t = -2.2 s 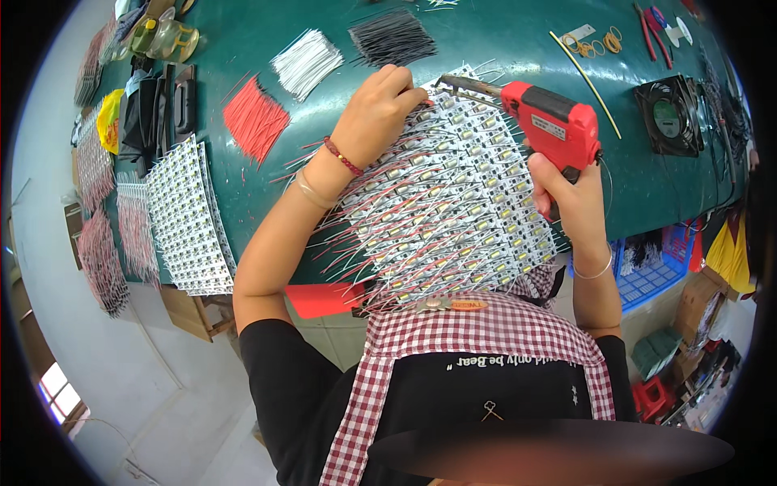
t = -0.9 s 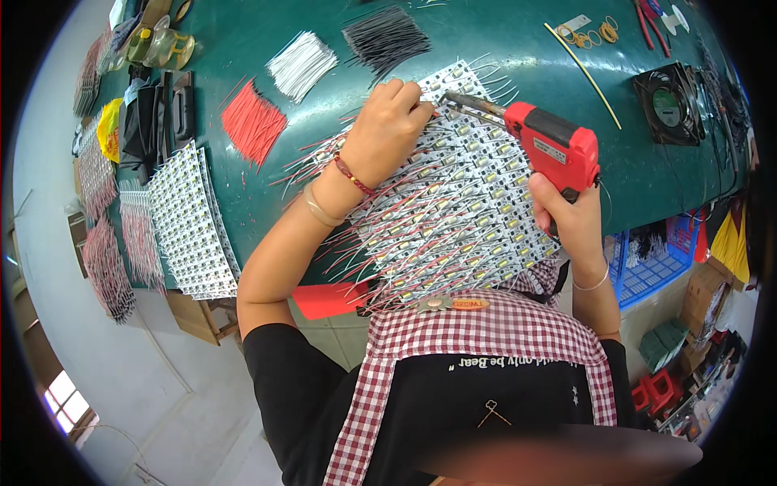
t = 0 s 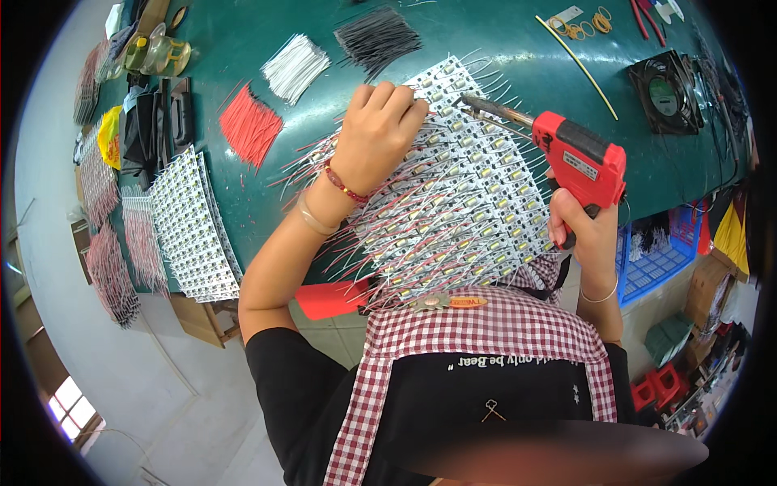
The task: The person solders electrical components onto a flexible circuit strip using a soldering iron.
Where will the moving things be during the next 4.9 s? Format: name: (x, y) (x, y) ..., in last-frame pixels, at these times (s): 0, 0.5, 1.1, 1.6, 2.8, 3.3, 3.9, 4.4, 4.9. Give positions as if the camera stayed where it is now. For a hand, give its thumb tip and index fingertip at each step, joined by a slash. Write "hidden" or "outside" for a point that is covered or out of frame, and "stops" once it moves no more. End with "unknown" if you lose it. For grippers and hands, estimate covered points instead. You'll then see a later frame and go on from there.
red soldering gun: (577, 156) (575, 155) (554, 159) (553, 161) (570, 181) (564, 181) (559, 186) (558, 190) (572, 186)
left hand: (411, 116)/(422, 109) (398, 114)/(414, 104) (417, 130)/(431, 123) (420, 131)/(432, 121) (426, 150)/(439, 138) stops
right hand: (553, 189)/(556, 191) (551, 188)/(552, 186) (531, 192)/(535, 187) (531, 196)/(534, 190) (546, 213)/(548, 213) (539, 214)/(542, 211) (534, 218)/(538, 209) (534, 220)/(537, 214) (545, 218)/(547, 217)

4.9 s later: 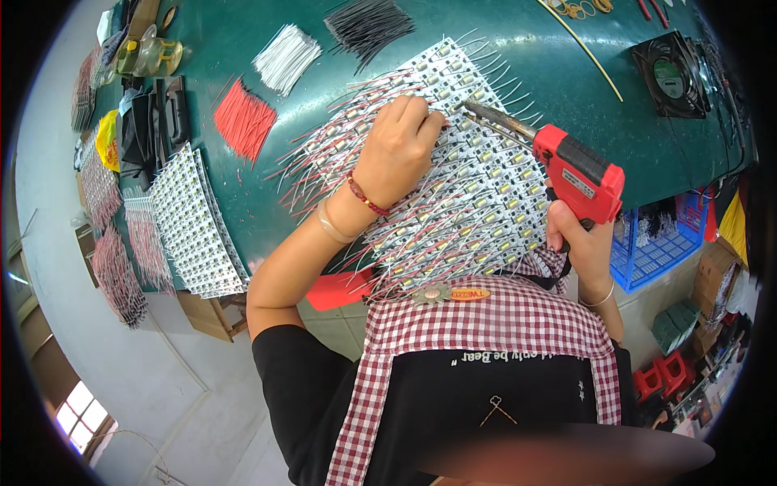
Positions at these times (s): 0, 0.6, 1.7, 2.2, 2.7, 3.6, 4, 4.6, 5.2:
red soldering gun: (578, 171) (579, 190) (581, 193) (578, 212) (579, 212) (584, 225) (573, 221) (574, 227) (573, 237)
left hand: (426, 133)/(441, 121) (430, 145)/(450, 133) (435, 143)/(448, 131) (446, 161)/(455, 149) (448, 157)/(457, 147) (445, 167)/(459, 159) (446, 166)/(461, 156) (452, 163)/(461, 155) (455, 180)/(464, 168)
right hand: (550, 205)/(552, 203) (553, 218)/(552, 220) (553, 222)/(552, 223) (552, 236)/(548, 228) (548, 237)/(547, 220) (556, 245)/(553, 248) (545, 245)/(545, 243) (544, 250)/(542, 250) (545, 259)/(545, 253)

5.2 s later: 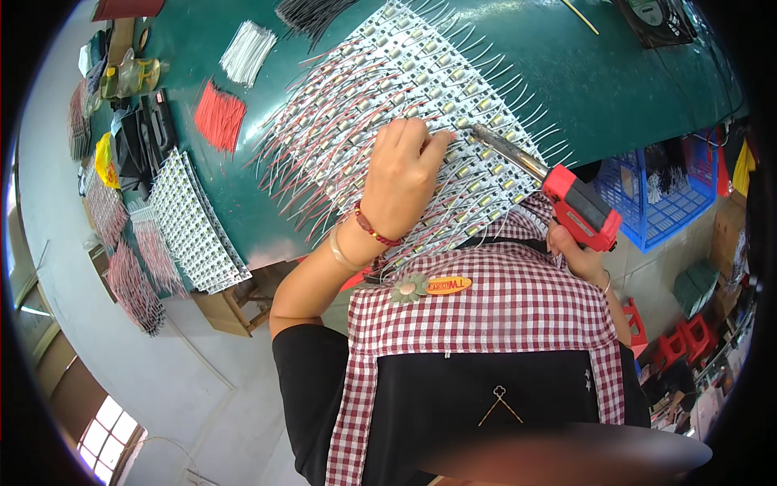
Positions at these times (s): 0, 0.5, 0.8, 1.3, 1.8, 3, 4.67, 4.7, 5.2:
red soldering gun: (580, 207) (578, 207) (578, 207) (572, 208) (578, 207) (574, 220) (578, 222) (576, 223) (584, 220)
left hand: (436, 152)/(445, 138) (437, 151)/(446, 137) (436, 153)/(444, 138) (432, 147)/(450, 135) (429, 147)/(446, 139) (445, 157)/(459, 147) stops

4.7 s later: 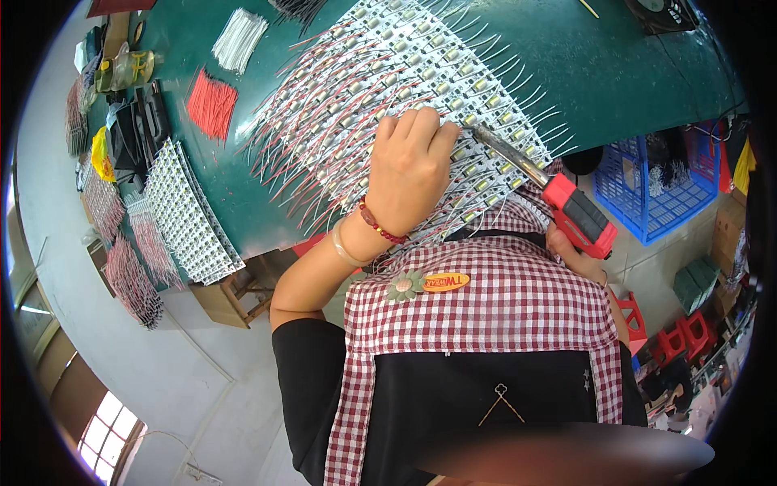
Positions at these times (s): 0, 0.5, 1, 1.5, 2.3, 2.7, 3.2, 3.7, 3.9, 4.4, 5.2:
red soldering gun: (578, 215) (587, 213) (596, 214) (588, 225) (580, 226) (589, 226) (597, 226) (586, 238) (583, 235) (588, 241) (586, 243)
left hand: (441, 141)/(454, 133) (440, 140)/(454, 134) (390, 162)/(409, 152) (447, 156)/(466, 147) (452, 158)/(467, 146) (451, 157)/(465, 147) (401, 165)/(424, 149) (456, 172)/(475, 160) (456, 170)/(473, 159) (460, 169)/(475, 159) (463, 170)/(477, 159)
right hand: (546, 236)/(547, 232) (550, 236)/(549, 228) (561, 235)/(557, 237) (557, 244)/(555, 243) (548, 247)/(550, 237) (552, 248)/(551, 240) (561, 244)/(558, 238) (552, 258)/(552, 248) stops

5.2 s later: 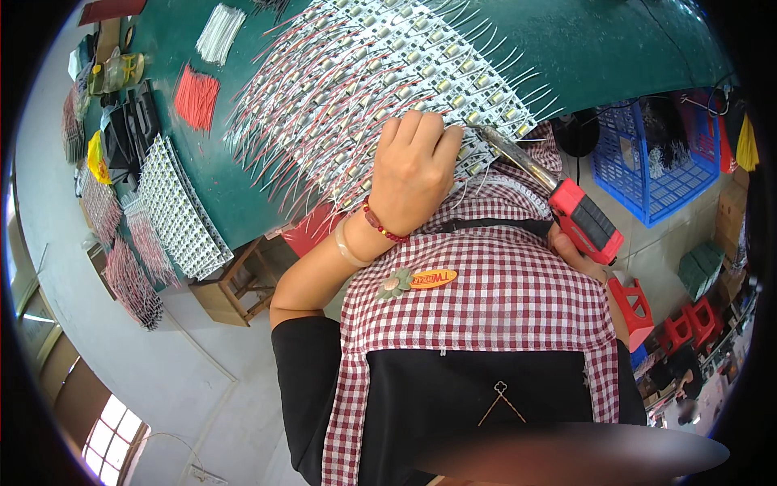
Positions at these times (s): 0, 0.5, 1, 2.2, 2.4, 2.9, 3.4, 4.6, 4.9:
red soldering gun: (585, 220) (599, 215) (587, 228) (584, 232) (584, 232) (590, 232) (586, 232) (648, 168) (653, 152)
left hand: (446, 143)/(459, 131) (430, 164)/(449, 150) (447, 161)/(467, 146) (448, 159)/(470, 144) (450, 159)/(471, 145) (452, 158)/(473, 146) (452, 158)/(472, 146) (421, 190)/(434, 144) (420, 188)/(424, 129)
right hand: (549, 241)/(551, 226) (564, 234)/(559, 230) (551, 250)/(553, 242) (551, 253)/(555, 240) (549, 250)/(555, 239) (552, 253)/(555, 241) (553, 247)/(556, 237) (621, 187)/(608, 152) (629, 169)/(616, 133)

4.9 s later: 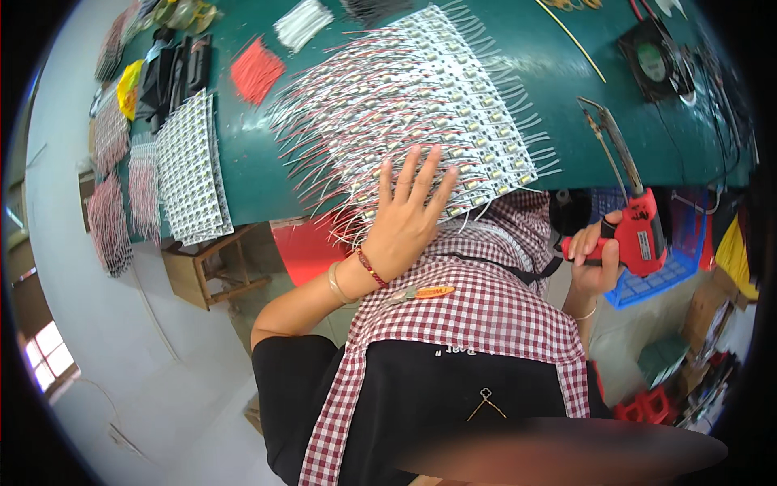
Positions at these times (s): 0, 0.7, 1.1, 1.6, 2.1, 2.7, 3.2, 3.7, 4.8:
red soldering gun: (639, 231) (642, 227) (638, 232) (586, 276) (566, 278) (582, 276) (661, 217) (684, 231) (676, 201)
thin wooden stick: (573, 38) (573, 38) (573, 38) (573, 38) (573, 38) (573, 38) (573, 38) (576, 48) outside
left hand: (429, 221)/(453, 169) (278, 77)/(272, 76) (289, 69)/(292, 63) (462, 190)/(482, 183) (466, 192)/(486, 185) (463, 194)/(486, 186) (435, 85)/(446, 76) (553, 15)/(558, 17) outside
right hand: (615, 242)/(611, 211) (621, 236)/(617, 204) (615, 248)/(609, 211) (560, 291)/(557, 264) (534, 290)/(534, 285) (553, 288)/(550, 268) (649, 229)/(634, 197) (669, 240)/(663, 206) (661, 211)/(648, 180)

